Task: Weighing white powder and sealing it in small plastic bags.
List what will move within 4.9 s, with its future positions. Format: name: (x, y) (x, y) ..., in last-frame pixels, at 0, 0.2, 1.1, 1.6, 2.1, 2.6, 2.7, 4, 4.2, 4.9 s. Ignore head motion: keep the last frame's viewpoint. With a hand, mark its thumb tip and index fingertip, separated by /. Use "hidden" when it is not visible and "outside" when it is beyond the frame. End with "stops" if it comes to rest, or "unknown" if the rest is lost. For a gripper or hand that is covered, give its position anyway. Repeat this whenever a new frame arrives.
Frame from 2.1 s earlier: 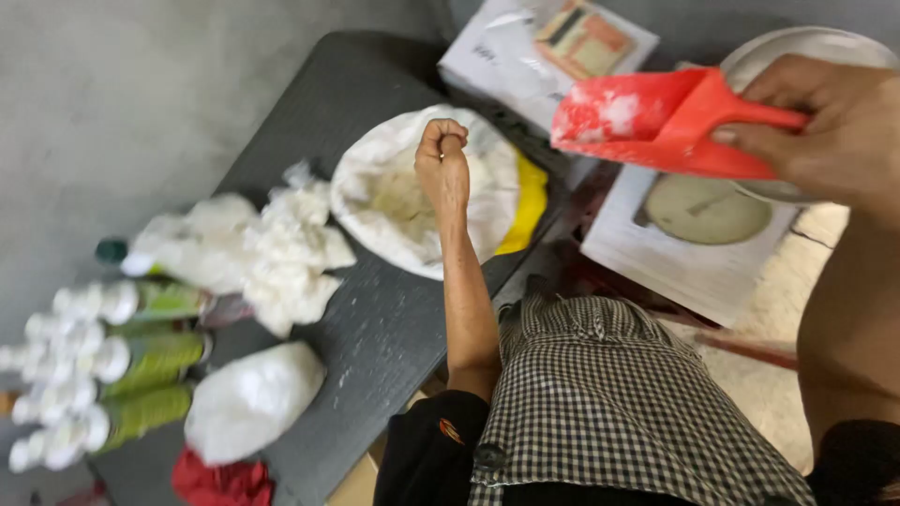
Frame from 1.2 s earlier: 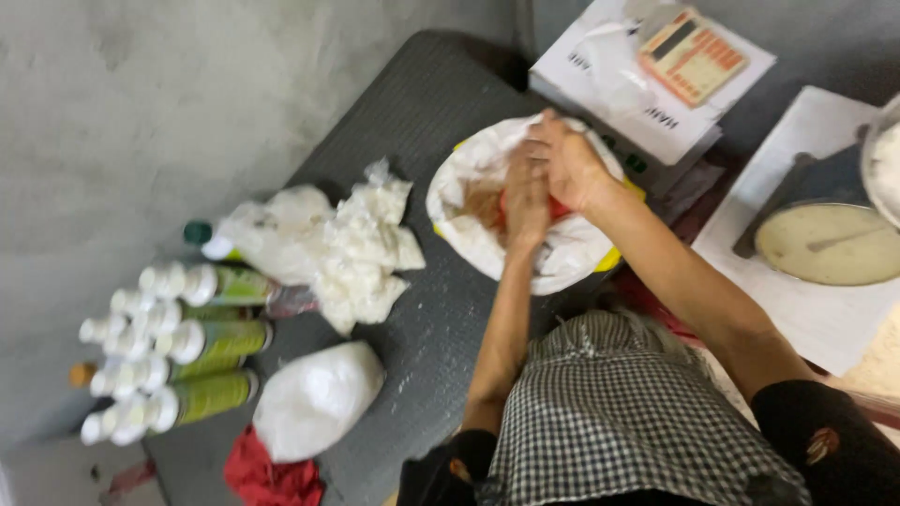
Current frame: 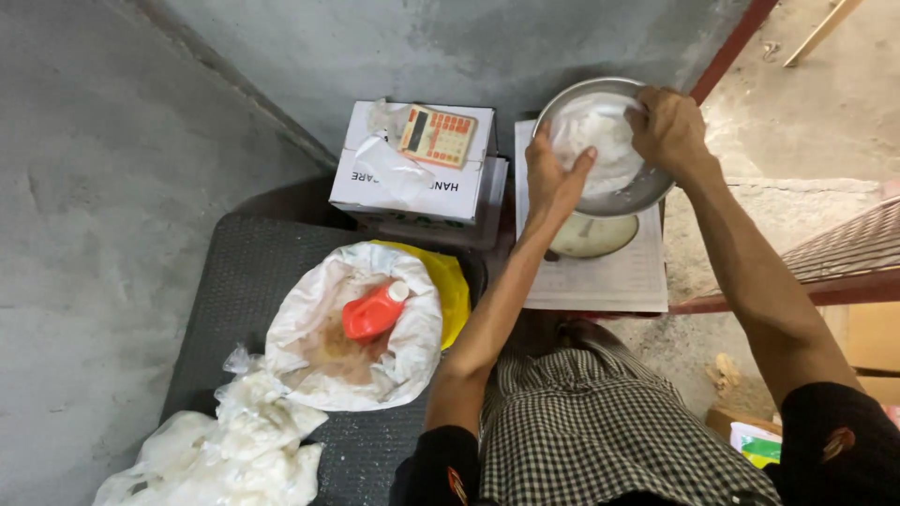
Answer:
small clear plastic bag for powder: (598, 141) (615, 136) (681, 76) (697, 66) (733, 60) (680, 100) (682, 103) (661, 125) (651, 123) (673, 164)
left hand: (588, 149)/(543, 120) (565, 120)/(566, 108) (629, 28)/(630, 16) outside outside (676, 81)/(661, 7) (658, 134)/(646, 51) (675, 123)/(670, 110) (667, 120)/(659, 109) (711, 113)/(704, 103)
right hand: (630, 122)/(639, 104) (661, 79)/(657, 81) (762, 4)/(765, 11) (805, 56)/outside (637, 141)/(659, 70) (651, 100)/(659, 90) (655, 86)/(660, 74) (737, 97)/(732, 107) (765, 95)/(755, 120) (713, 71)/(701, 82)

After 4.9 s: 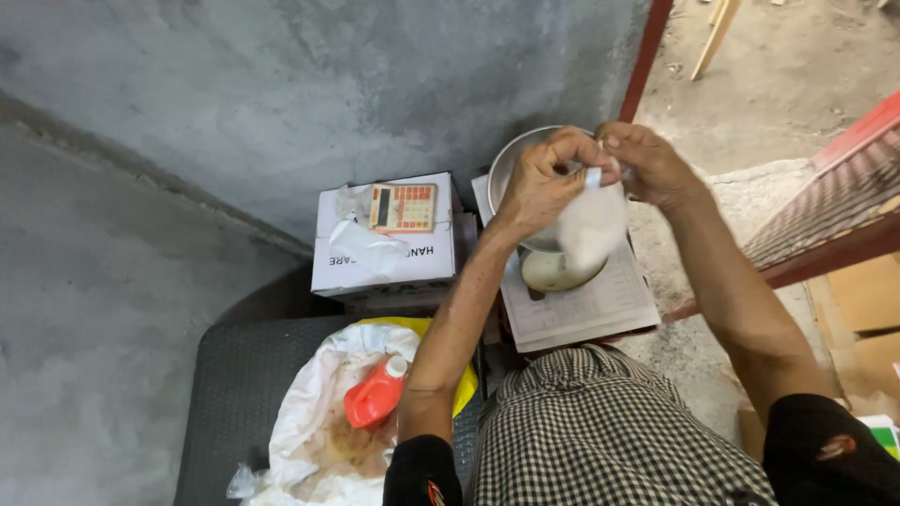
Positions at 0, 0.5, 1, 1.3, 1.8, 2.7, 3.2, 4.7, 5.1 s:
small clear plastic bag for powder: (592, 221) (573, 198) (559, 184) (565, 184) (575, 190) (568, 191) (567, 197) hidden (440, 330)
left hand: (610, 178)/(602, 170) (567, 163)/(567, 161) (546, 173)/(555, 174) (558, 176)/(563, 173) (568, 187)/(567, 178) (568, 190)/(571, 182) (559, 190)/(565, 190) (527, 246)/(506, 226) (407, 325)/(427, 300)
right hand: (610, 140)/(604, 149) (598, 167)/(591, 176) (579, 190)/(578, 177) (567, 192)/(569, 181) (580, 186)/(587, 186) (579, 191)/(583, 186) (581, 197)/(581, 186) unknown

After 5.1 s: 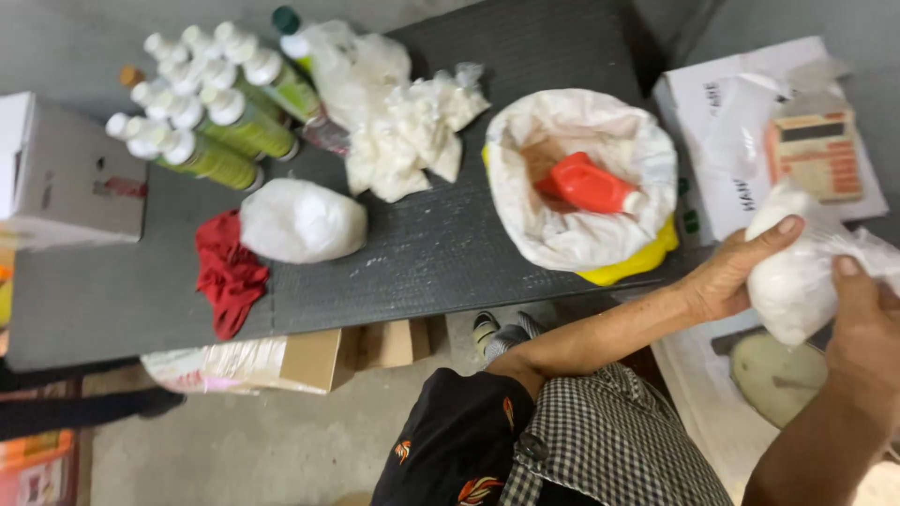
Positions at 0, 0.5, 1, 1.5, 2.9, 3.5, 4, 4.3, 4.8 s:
small clear plastic bag for powder: (799, 267) (476, 177) (363, 99) (355, 122) hidden hidden hidden hidden hidden
small clear plastic bag for powder: hidden hidden hidden (261, 217) (311, 165) (426, 142) (450, 180) (449, 192) (487, 192)
left hand: (786, 222)/(814, 228) (478, 157)/(477, 151) (353, 157)/(359, 150) (266, 217)/(266, 209) (278, 191)/(281, 188) (369, 187)/(363, 169) (432, 173)/(441, 175) (426, 186)/(436, 182) (459, 204)/(468, 209)
right hand: (816, 256)/(826, 247) (475, 173)/(480, 153) (356, 96)/(360, 85) (364, 166)/(361, 155) (319, 118)/(322, 122) (454, 86)/(455, 93) (461, 208)/(459, 195) (489, 211)/(500, 203) (514, 148)/(499, 151)

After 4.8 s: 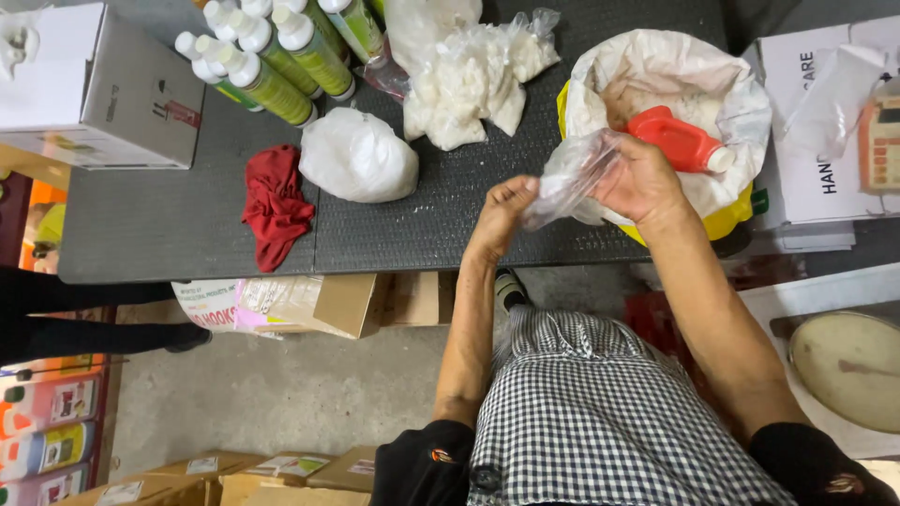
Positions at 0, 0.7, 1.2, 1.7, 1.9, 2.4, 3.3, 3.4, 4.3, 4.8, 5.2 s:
red plastic scoop: (678, 141) (678, 141) (678, 141) (678, 141) (678, 141) (678, 141) (690, 137) (708, 144) (707, 144) (689, 154) (636, 128)
small clear plastic bag for powder: (571, 177) (575, 180) (548, 182) (549, 182) (541, 179) (545, 174) (545, 204) (560, 226) (585, 235) (558, 228) (533, 122)
left hand: (537, 186)/(545, 192) (545, 179)/(544, 177) (503, 162)/(514, 154) (513, 180)/(511, 167) (499, 167)/(493, 151) (513, 185)/(509, 154) (601, 173)/(581, 186) (604, 182)/(586, 198) (614, 198)/(602, 210) (597, 176)/(581, 198) (600, 126)/(561, 99)
right hand: (613, 132)/(594, 133) (624, 142)/(615, 142) (581, 187)/(581, 181) (610, 159)/(609, 139) (584, 189)/(576, 173) (604, 169)/(598, 145) (707, 120)/(695, 108) (719, 102)/(710, 109) (719, 136)/(724, 139) (703, 139)/(703, 137) (654, 116)/(653, 114)

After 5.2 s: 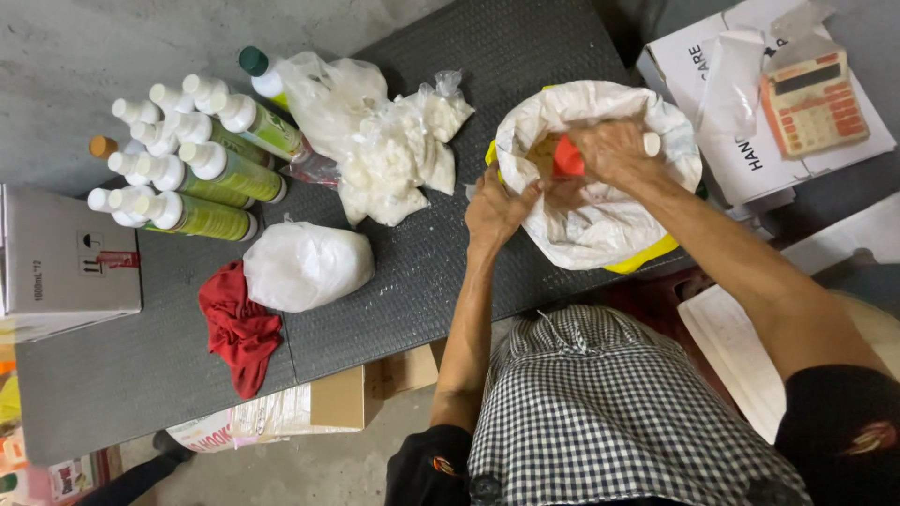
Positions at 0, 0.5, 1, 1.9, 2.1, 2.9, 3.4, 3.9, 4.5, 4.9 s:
red plastic scoop: (571, 156) (560, 164) (556, 172) (593, 171) (614, 186) (714, 226) (885, 275) outside outside outside
small clear plastic bag for powder: (475, 194) (509, 249) (510, 252) (510, 239) (504, 237) (503, 225) (569, 130) outside outside outside
left hand: (540, 183)/(494, 163) (524, 191)/(510, 174) (521, 192)/(509, 174) (519, 184)/(514, 172) (521, 189)/(515, 177) (525, 194)/(505, 146) (616, 168)/(655, 150) outside outside outside
right hand: (584, 148)/(583, 146) (571, 166)/(570, 148) (565, 172)/(569, 158) (616, 187)/(633, 173) (636, 202)/(658, 189) (716, 240)/(734, 238) (871, 295)/(894, 308) outside outside outside

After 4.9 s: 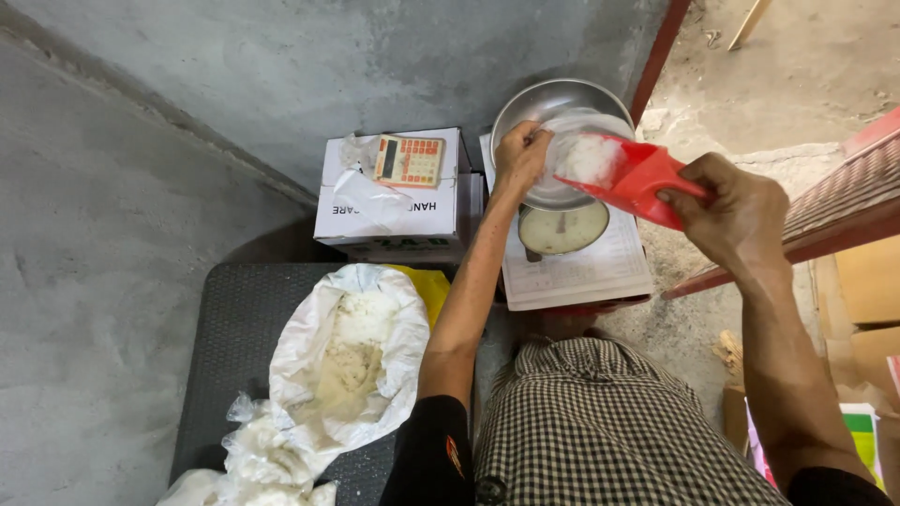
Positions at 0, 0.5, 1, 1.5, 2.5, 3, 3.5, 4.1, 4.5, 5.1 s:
red plastic scoop: (633, 179) (609, 163) (593, 142) (601, 126) (586, 128) (602, 116) (618, 119) (615, 113) (628, 105) (602, 133)
small clear plastic bag for powder: (570, 141) (565, 142) (558, 148) (566, 146) (561, 151) (564, 145) (578, 149) (572, 147) (563, 141) (532, 176)
left hand: (548, 130)/(545, 128) (550, 132)/(552, 125) (550, 123)/(550, 120) (552, 117)/(552, 114) (545, 109)/(549, 106) (549, 115)/(547, 108) (572, 135)/(576, 126) (547, 137)/(555, 127) (528, 129)/(531, 114) (490, 174)/(474, 153)
right hand: (666, 192)/(685, 185) (634, 165)/(651, 148) (613, 104)/(612, 116) (626, 91)/(614, 97) (610, 100)/(603, 103) (624, 120)/(625, 94) (634, 123)/(638, 98) (644, 116)/(652, 89) (662, 107)/(663, 75) (635, 138)/(654, 124)

